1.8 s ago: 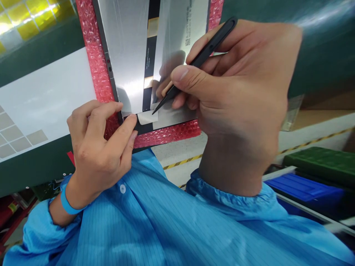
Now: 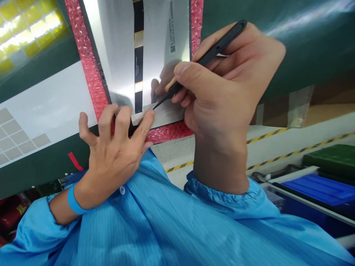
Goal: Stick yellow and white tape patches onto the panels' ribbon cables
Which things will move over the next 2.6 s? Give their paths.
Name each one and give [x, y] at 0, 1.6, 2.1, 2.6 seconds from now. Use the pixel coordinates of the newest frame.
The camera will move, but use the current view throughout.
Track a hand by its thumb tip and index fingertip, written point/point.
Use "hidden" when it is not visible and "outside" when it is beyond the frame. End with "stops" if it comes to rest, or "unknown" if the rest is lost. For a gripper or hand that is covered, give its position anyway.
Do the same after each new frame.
display panel on red bubble wrap: [140, 53] hidden outside outside
white tape patch: [140, 117] [37, 200] outside outside
left hand: [144, 141]/[152, 116] outside outside outside

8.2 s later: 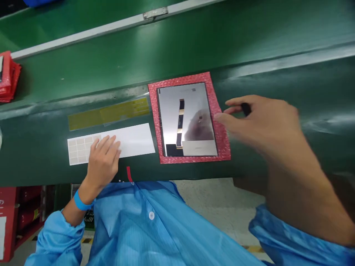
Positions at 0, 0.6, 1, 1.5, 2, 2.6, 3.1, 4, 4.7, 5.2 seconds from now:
black tweezers: [246, 109] [185, 106] [149, 105] [119, 104] [156, 101] [143, 86] [129, 88] [138, 91] stops
sheet of yellow tape patches: [110, 113] [100, 119] [91, 121] [60, 102] [80, 115] [94, 113] [104, 114] stops
left hand: [115, 148]/[118, 140] [77, 124]/[72, 117] unknown
right hand: [213, 119]/[215, 112] [121, 118]/[128, 112] [124, 119]/[129, 111] [109, 108]/[114, 100] [129, 79]/[129, 79] [126, 94]/[129, 95] [122, 53]/[128, 84] [128, 100]/[135, 95] [135, 102]/[135, 97] [135, 102]/[134, 99]

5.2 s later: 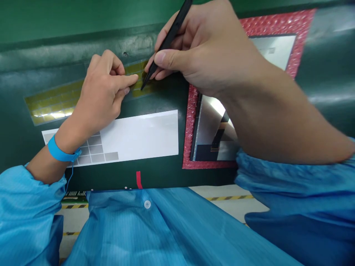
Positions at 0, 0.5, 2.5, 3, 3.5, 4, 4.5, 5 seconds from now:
black tweezers: [168, 41] [193, 30] [302, 108] [289, 107] [295, 106] [312, 104] [311, 104] [315, 105]
yellow tape patch: [136, 92] [147, 92] [227, 139] [224, 137] [226, 137] [233, 137] [231, 138] [234, 138]
right hand: [152, 65]/[156, 56] [159, 58]/[180, 43] [288, 112]/[288, 103] [271, 114]/[278, 104] [266, 113]/[285, 105] [268, 113]/[301, 106] [264, 112]/[304, 107] [264, 114]/[310, 110]

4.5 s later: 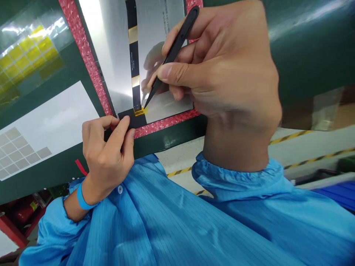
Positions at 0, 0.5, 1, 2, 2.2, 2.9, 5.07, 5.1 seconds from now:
black tweezers: [172, 55] [170, 57] [171, 56] [172, 57] [182, 53] [192, 45] hidden hidden
yellow tape patch: [141, 112] [139, 112] [140, 111] [145, 111] [146, 110] [142, 119] [129, 103] [129, 103]
left hand: [127, 132]/[131, 119] [127, 133]/[132, 119] [127, 133]/[132, 119] [145, 135]/[143, 110] [144, 141]/[136, 113] [141, 139]/[135, 113] unknown
right hand: [145, 78]/[167, 62] [139, 81]/[171, 64] [146, 78]/[170, 63] [149, 83]/[172, 62] [165, 68]/[190, 52] [170, 64]/[196, 52] unknown

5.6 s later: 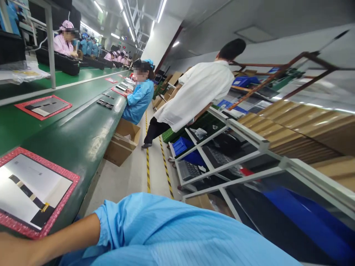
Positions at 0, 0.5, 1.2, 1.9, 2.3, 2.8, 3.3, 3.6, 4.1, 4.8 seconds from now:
black tweezers: hidden [40, 170] [52, 181] [63, 181] [62, 183] [59, 186] [59, 187] [60, 185] [61, 184] [65, 179]
white tape patch: hidden [33, 199] [56, 205] [62, 206] [62, 210] [60, 212] [62, 211] [63, 211] [63, 210] [67, 209]

